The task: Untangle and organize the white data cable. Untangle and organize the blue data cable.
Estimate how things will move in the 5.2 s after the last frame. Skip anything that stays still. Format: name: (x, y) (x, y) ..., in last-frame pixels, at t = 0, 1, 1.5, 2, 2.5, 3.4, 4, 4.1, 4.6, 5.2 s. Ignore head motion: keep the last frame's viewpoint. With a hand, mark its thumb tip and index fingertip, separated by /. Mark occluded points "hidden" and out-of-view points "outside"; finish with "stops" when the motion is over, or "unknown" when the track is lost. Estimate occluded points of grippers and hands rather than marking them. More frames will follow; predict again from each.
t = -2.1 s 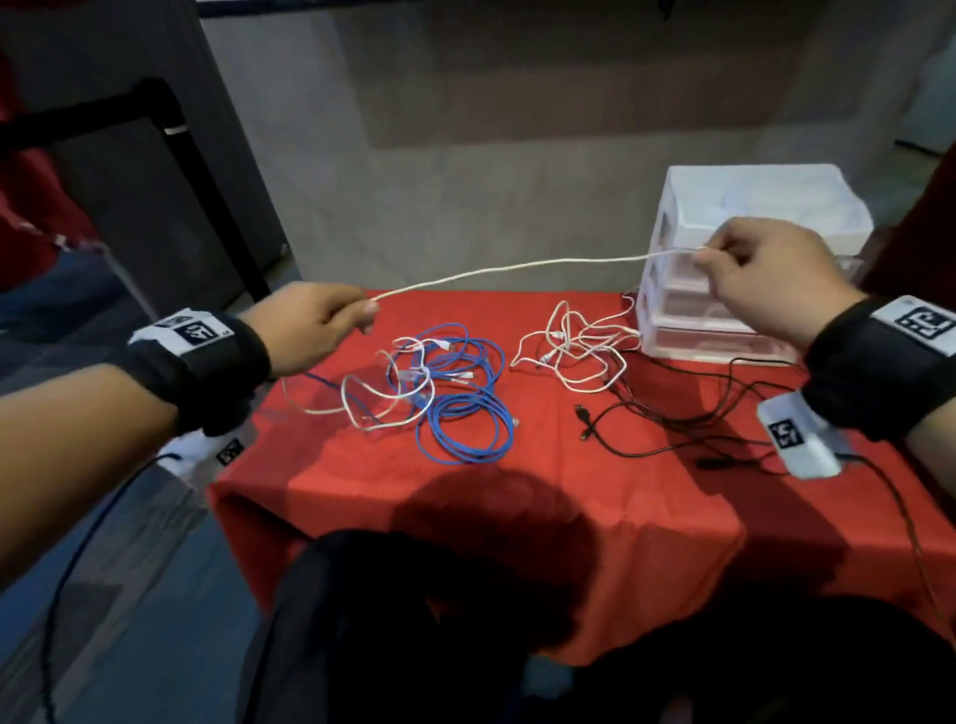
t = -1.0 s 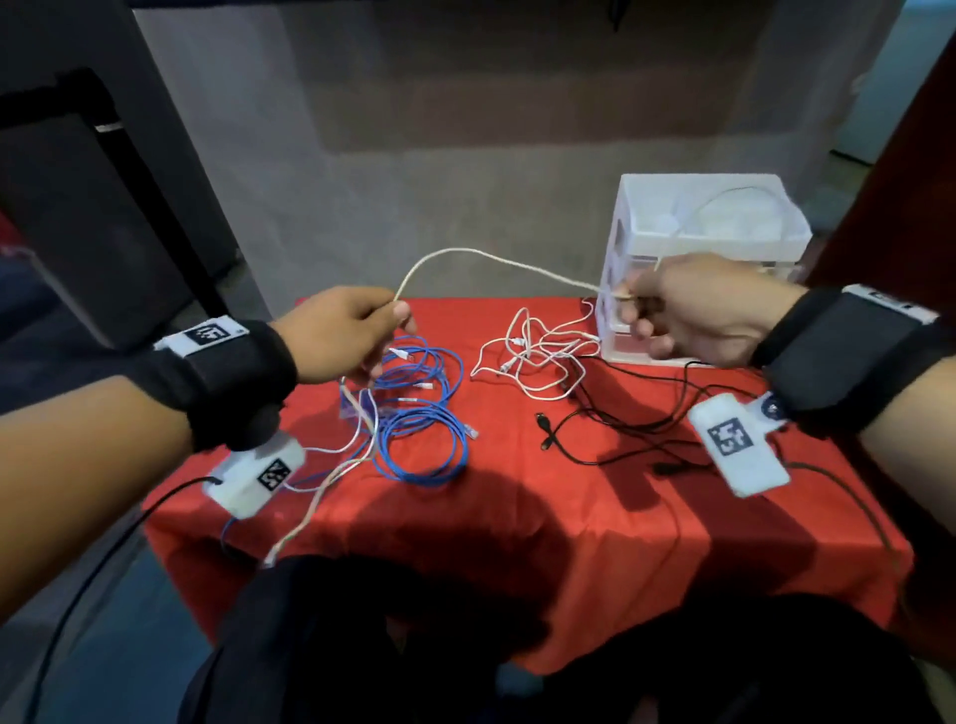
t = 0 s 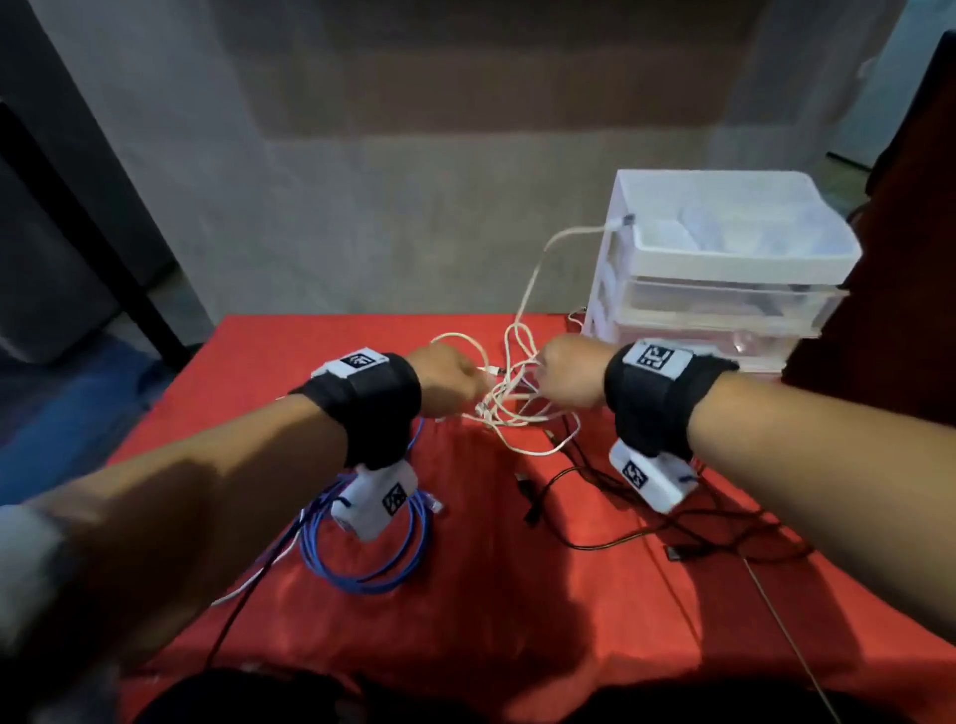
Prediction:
short white data cable: (254, 575) (264, 511) (146, 461) (380, 157) (376, 242) (510, 226) (571, 383) (598, 410) stops
blue data cable: (366, 545) (366, 545) (366, 545) (366, 545) (366, 545) (366, 545) (370, 509) (378, 517) (434, 429) (560, 364)
blue data cable: (309, 538) (309, 538) (309, 538) (309, 538) (309, 538) (309, 538) (316, 587) (318, 597) (328, 664) (503, 545)
left hand: (489, 373)/(461, 403) (286, 526)/(251, 518) (168, 330)/(173, 363) (307, 208)/(312, 232) (167, 174)/(206, 220) (317, 421)/(317, 424) (385, 569)/(378, 551) (394, 515)/(388, 517) (362, 358)/(378, 388) (505, 673)/(500, 543)
right hand: (537, 382)/(544, 395) (457, 503)/(473, 528) (406, 506)/(429, 523) (456, 156)/(449, 234) (660, 297)/(650, 314) (556, 225)/(557, 258) (547, 376)/(538, 338) (510, 439)/(496, 412) (544, 379)/(533, 391) (683, 298)/(672, 325)

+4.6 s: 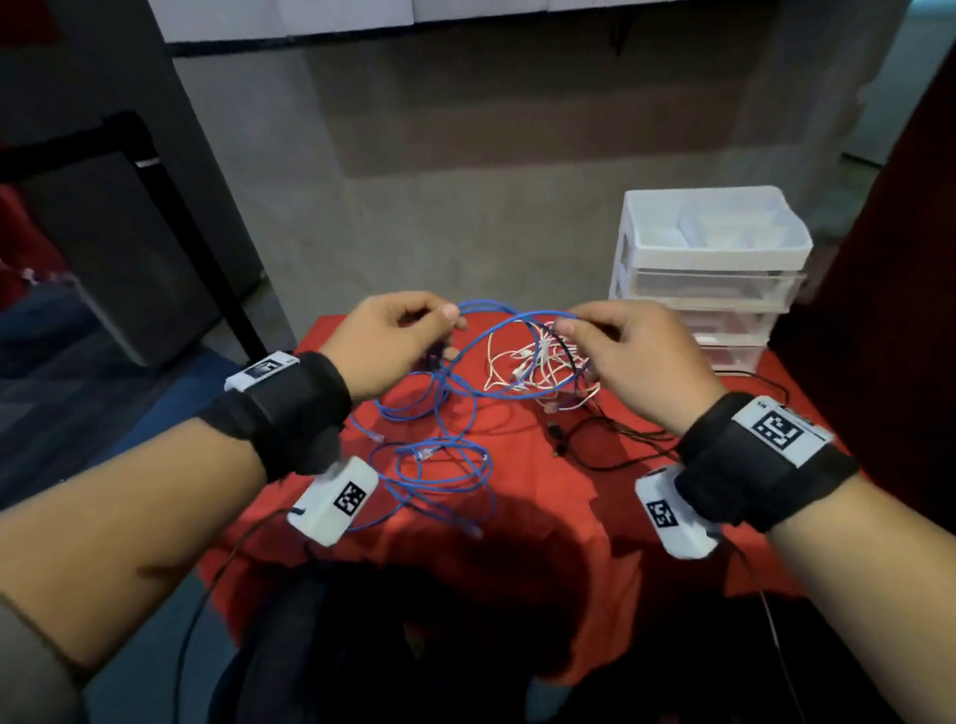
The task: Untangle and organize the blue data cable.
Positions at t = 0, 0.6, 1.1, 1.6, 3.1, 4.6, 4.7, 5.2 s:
blue data cable: (493, 351) (569, 310) (764, 226) (677, 286) (505, 281) (444, 332) (443, 341) (443, 341)
blue data cable: (436, 470) (536, 445) (377, 338) (402, 420) (392, 451) stops
left hand: (450, 310)/(459, 329) (538, 533)/(535, 459) (319, 330)/(319, 340) (422, 386)/(413, 338) (396, 293)/(397, 313) (412, 316)/(420, 280) (421, 311)/(431, 273) (407, 396)/(405, 409)
right hand: (560, 321)/(555, 333) (645, 268)/(637, 283) outside/(953, 83) (776, 159)/(761, 183) (627, 232)/(616, 246) (475, 333)/(482, 344) (474, 333)/(481, 337) (483, 474)/(473, 458)

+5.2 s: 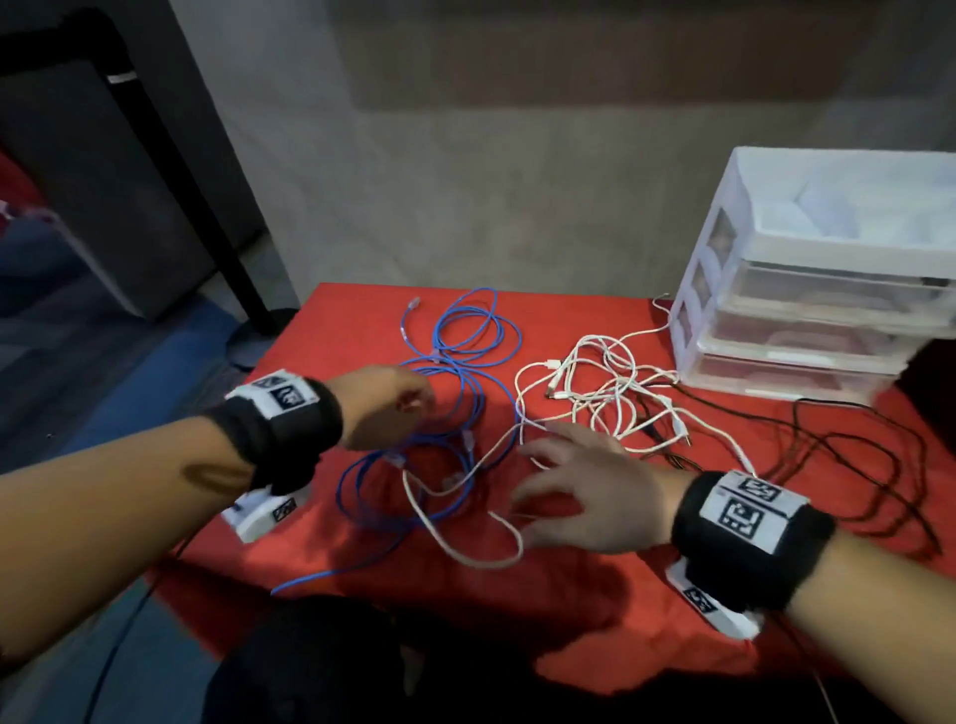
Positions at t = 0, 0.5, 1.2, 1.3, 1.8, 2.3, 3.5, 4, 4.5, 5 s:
off-white data cable: (515, 448) (563, 452) (609, 353) (603, 352) (583, 404) stops
blue data cable: (396, 490) (412, 482) (429, 477) (427, 475) (428, 474) (415, 447) (631, 433) (589, 471) (500, 500) (508, 527)
left hand: (421, 411)/(417, 420) (378, 505)/(374, 506) (415, 515)/(408, 488) (416, 518)/(406, 492) (415, 542)/(410, 504) (425, 447)/(412, 457) (387, 294)/(392, 302) (483, 341)/(521, 366) (418, 280)/(452, 337) (323, 212)/(372, 257)
right hand: (522, 543)/(503, 499) (615, 447)/(621, 454) (676, 223)/(675, 215) (665, 237)/(664, 237) (575, 435)/(572, 397) (589, 444)/(575, 422) (707, 356)/(655, 392) (702, 388)/(658, 423) (645, 443)/(626, 405) (572, 653)/(557, 603)

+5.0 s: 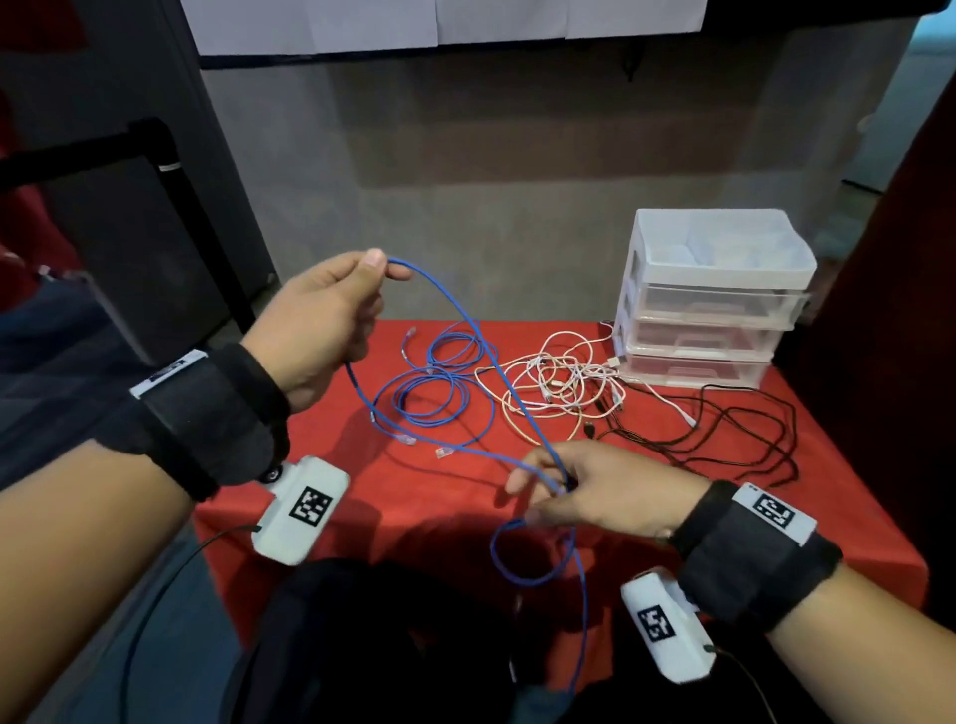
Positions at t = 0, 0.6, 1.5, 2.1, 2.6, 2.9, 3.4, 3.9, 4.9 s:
blue data cable: (478, 418) (585, 426) (551, 323) (556, 351) (563, 361) (569, 342) (576, 344) (552, 348) (556, 333)
left hand: (376, 252)/(401, 274) (413, 332)/(411, 321) (499, 338)/(510, 347) (417, 343)/(429, 345) (486, 325)/(512, 333) (515, 349)/(530, 369) (552, 355)/(545, 380) (530, 327)/(558, 357) (412, 328)/(381, 306)
right hand: (525, 519)/(516, 494) (597, 399)/(592, 428) (607, 320)/(591, 324) (664, 301)/(647, 300) (617, 328)/(603, 328) (611, 317)/(595, 313) (617, 309)/(604, 304) (562, 351)/(558, 354) (729, 293)/(723, 294)

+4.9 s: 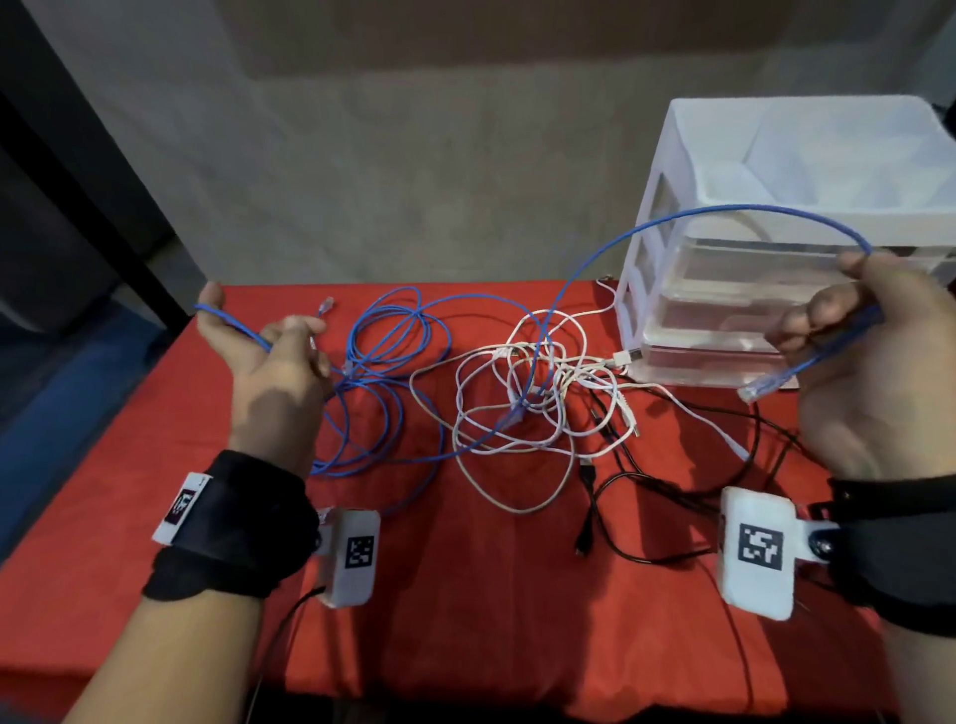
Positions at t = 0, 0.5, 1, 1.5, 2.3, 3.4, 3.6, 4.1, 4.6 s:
blue data cable: (538, 336) (477, 332) (478, 273) (169, 15) (303, 381) (445, 258) (256, 414) (200, 450) (179, 477)
left hand: (291, 327)/(232, 288) (309, 238)/(357, 234) (450, 199)/(412, 229) outside (367, 341)/(347, 295) (443, 273)/(422, 299) (359, 264)/(343, 270) (306, 319)/(309, 285) (218, 461)/(177, 415)
right hand: (862, 261)/(851, 263) (625, 314)/(608, 307) (574, 324)/(562, 277) (360, 622)/(362, 544) (446, 563)/(468, 526) (525, 470)/(504, 493) (589, 456)/(567, 475) (594, 423)/(567, 450) (561, 442)/(534, 458)

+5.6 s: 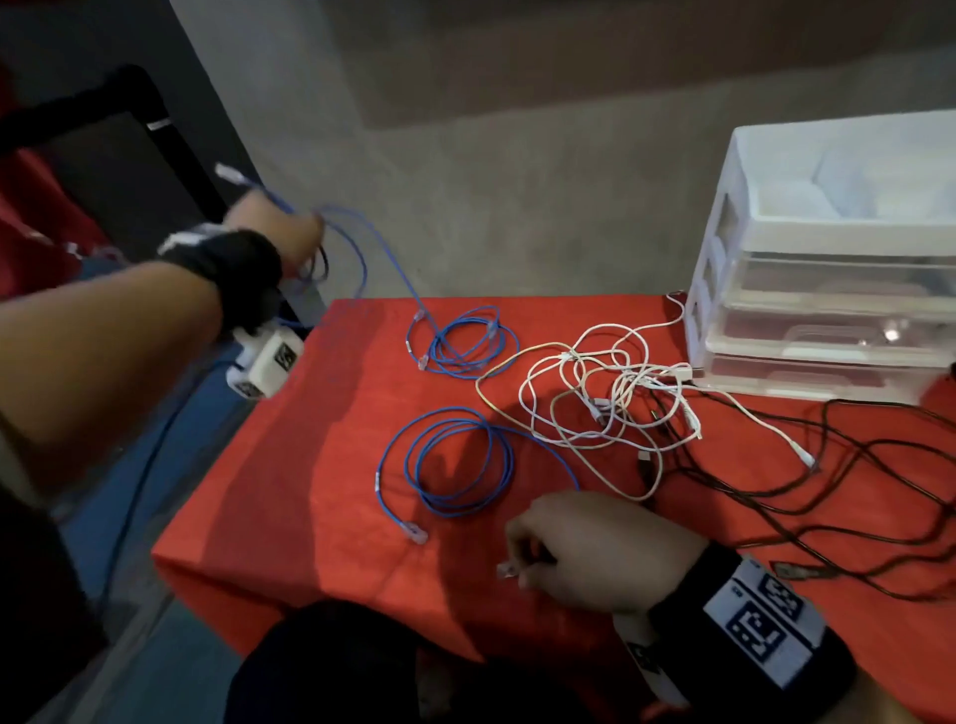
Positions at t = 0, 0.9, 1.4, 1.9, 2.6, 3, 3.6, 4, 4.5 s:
blue data cable: (332, 246) (435, 348) (411, 322) stops
blue data cable: (457, 466) (471, 463) (478, 469) (478, 482) (445, 483) (428, 533) (437, 617) (433, 616) outside
left hand: (316, 210)/(303, 231) (450, 352)/(460, 317) (443, 343)/(451, 335) (470, 541)/(459, 526) (172, 296)/(188, 319) (200, 314)/(212, 336) (268, 356)/(297, 399) (336, 415)/(367, 448) (507, 565)/(517, 617)
right hand: (515, 575)/(519, 562) (542, 539)/(562, 510) (546, 539)/(558, 509) (543, 525)/(559, 519) (759, 581)/(773, 590) (861, 580)/(825, 564) (606, 533)/(635, 566) (561, 514)/(529, 538) (524, 473)/(479, 494)

